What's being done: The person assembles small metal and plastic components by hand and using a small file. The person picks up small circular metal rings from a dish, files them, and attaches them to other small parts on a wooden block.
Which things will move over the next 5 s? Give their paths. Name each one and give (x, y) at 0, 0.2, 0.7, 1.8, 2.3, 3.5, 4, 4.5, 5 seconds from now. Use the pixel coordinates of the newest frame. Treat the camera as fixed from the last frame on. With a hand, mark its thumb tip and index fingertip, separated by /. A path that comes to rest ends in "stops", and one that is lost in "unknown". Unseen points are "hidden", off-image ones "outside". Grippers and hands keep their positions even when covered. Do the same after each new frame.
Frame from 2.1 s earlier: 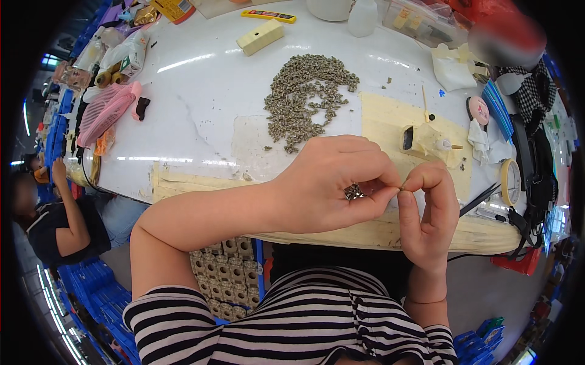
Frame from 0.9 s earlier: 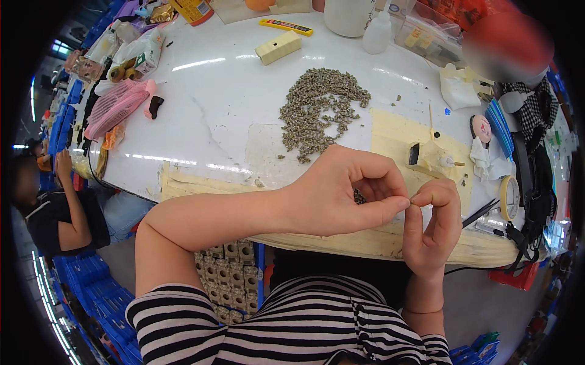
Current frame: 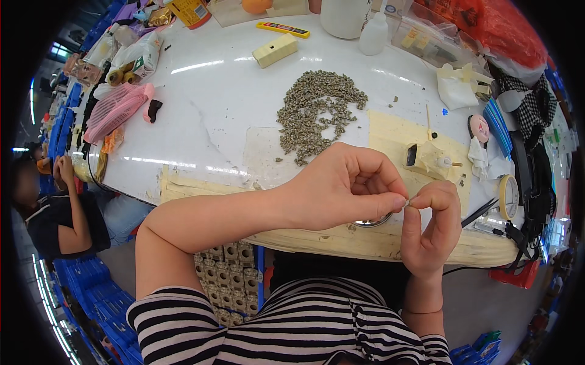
small metal component: (407, 203) (406, 204) (404, 186) (401, 183) (402, 184) (404, 200) stops
left hand: (395, 208)/(400, 201) (395, 209)/(400, 200) (395, 190)/(397, 182) (392, 189)/(395, 183) (391, 190)/(396, 184) (390, 201)/(396, 197) stops
right hand: (403, 203)/(416, 202) (402, 202)/(414, 202) (403, 222)/(417, 222) (402, 215)/(420, 218) (403, 216)/(420, 219) (403, 204)/(412, 199) stops

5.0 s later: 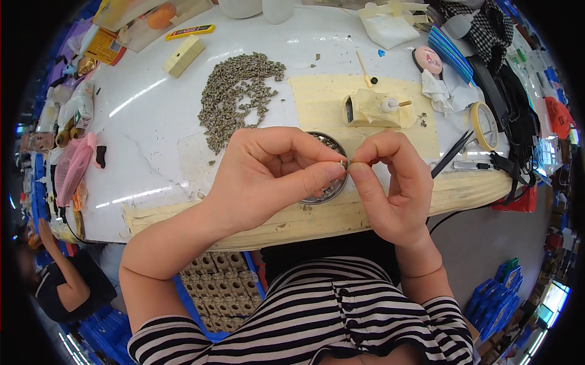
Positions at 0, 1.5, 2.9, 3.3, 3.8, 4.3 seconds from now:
small metal component: (346, 163) (336, 142) (332, 141) (330, 142) (333, 147) (342, 162)
left hand: (331, 173)/(336, 163) (319, 156)/(326, 136) (319, 153)/(326, 136) (318, 145)/(328, 140) (321, 158)/(327, 142) (326, 171)/(333, 155)
right hand: (351, 167)/(358, 158) (352, 166)/(343, 140) (347, 163)/(340, 141) (348, 161)/(340, 140) (346, 160)/(345, 148) (344, 162)/(353, 161)

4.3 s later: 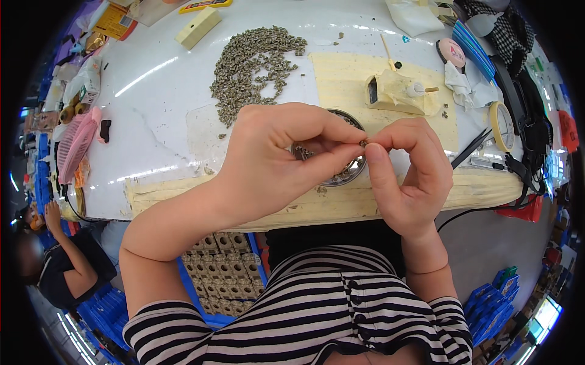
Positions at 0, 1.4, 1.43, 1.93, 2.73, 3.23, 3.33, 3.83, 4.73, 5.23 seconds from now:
left hand: (347, 152)/(355, 135) (354, 157)/(358, 141) (353, 158)/(359, 141) (350, 158)/(360, 141) (345, 154)/(356, 141) (348, 155)/(356, 142) (348, 155)/(356, 143) (352, 146)/(359, 139) (353, 149)/(355, 142) (343, 145)/(345, 142)
right hand: (366, 144)/(375, 144) (371, 145)/(382, 146) (371, 145)/(382, 147) (370, 145)/(383, 148) (368, 146)/(378, 139) (367, 148)/(378, 139) (366, 148)/(378, 139) (370, 143)/(377, 136) (367, 145)/(372, 132) (416, 148)/(425, 135)

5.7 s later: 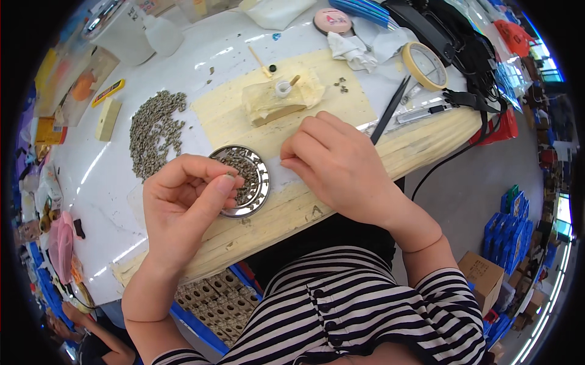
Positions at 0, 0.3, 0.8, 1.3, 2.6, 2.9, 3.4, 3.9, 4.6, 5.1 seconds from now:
small metal component: (232, 176) (231, 179) (235, 171) (239, 165) (241, 164) (239, 164) (243, 167) (245, 167) (235, 165) (224, 151)
tiny metal ring: (281, 162) (283, 158) (236, 179) (229, 177) (230, 174) (228, 174) (230, 178) (233, 177) hidden hidden
left hand: (224, 181)/(226, 172) (226, 183)/(227, 174) (223, 175)/(227, 164) (230, 171)/(236, 169) (235, 177)/(237, 166) (234, 176)/(239, 169) (237, 177)/(241, 170) (238, 177)/(243, 171) (234, 171)/(241, 172) (218, 161)/(227, 160)
right hand: (293, 164)/(298, 156) (289, 160)/(293, 153) (262, 183)/(253, 173) (251, 171)/(249, 162) (257, 165)/(251, 159) (266, 171)/(246, 165) (256, 167)/(250, 161) (257, 169)/(253, 162) (264, 155)/(259, 141) (307, 78)/(311, 69)

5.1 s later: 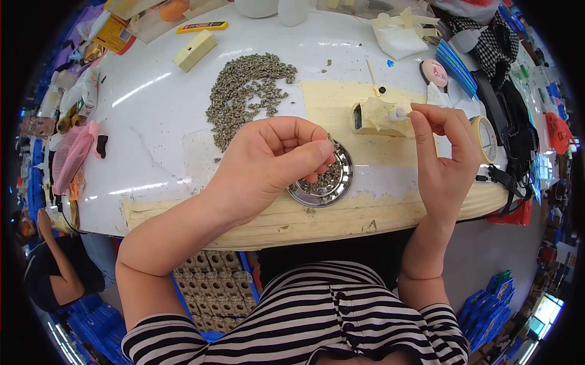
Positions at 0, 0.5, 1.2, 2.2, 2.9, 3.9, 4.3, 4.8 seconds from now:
small metal component: (331, 140) (333, 143) (338, 147) (339, 147) (335, 149) (346, 160) stops
thin wooden applicator stick: (409, 114) (407, 155) (379, 157) (380, 159) (453, 132) (410, 117) stops
left hand: (324, 146)/(327, 148) (328, 146)/(332, 151) (333, 150)/(336, 156) (332, 152)/(336, 157) (330, 151)/(333, 157) (335, 160)/(340, 164) (338, 164)/(343, 168) (335, 173)/(338, 163)
right hand: (415, 115)/(421, 109) (409, 152)/(415, 142) (377, 156)/(384, 149) (374, 159)/(383, 151) (457, 134)/(457, 130) (352, 167)/(356, 158) (352, 167)/(358, 162) (355, 163)/(359, 159)

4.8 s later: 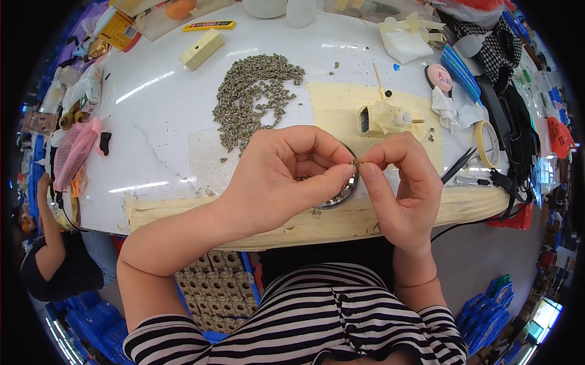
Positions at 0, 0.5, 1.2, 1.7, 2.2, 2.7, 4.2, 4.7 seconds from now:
small metal component: (356, 163) (356, 166) (355, 158) (345, 151) (344, 149) (347, 151) (351, 147) (349, 155)
left hand: (343, 175)/(346, 166) (342, 178)/(346, 169) (343, 168)/(345, 163) (334, 165)/(336, 154) (334, 164)/(335, 157) (336, 165)/(337, 157) (341, 151)/(344, 147) (338, 160)/(341, 156)
right hand: (362, 166)/(367, 161) (361, 167)/(365, 163) (360, 164)/(360, 153) (357, 170)/(351, 146) (355, 170)/(350, 146) (357, 173)/(352, 147) (360, 171)/(357, 142) (359, 173)/(355, 150)

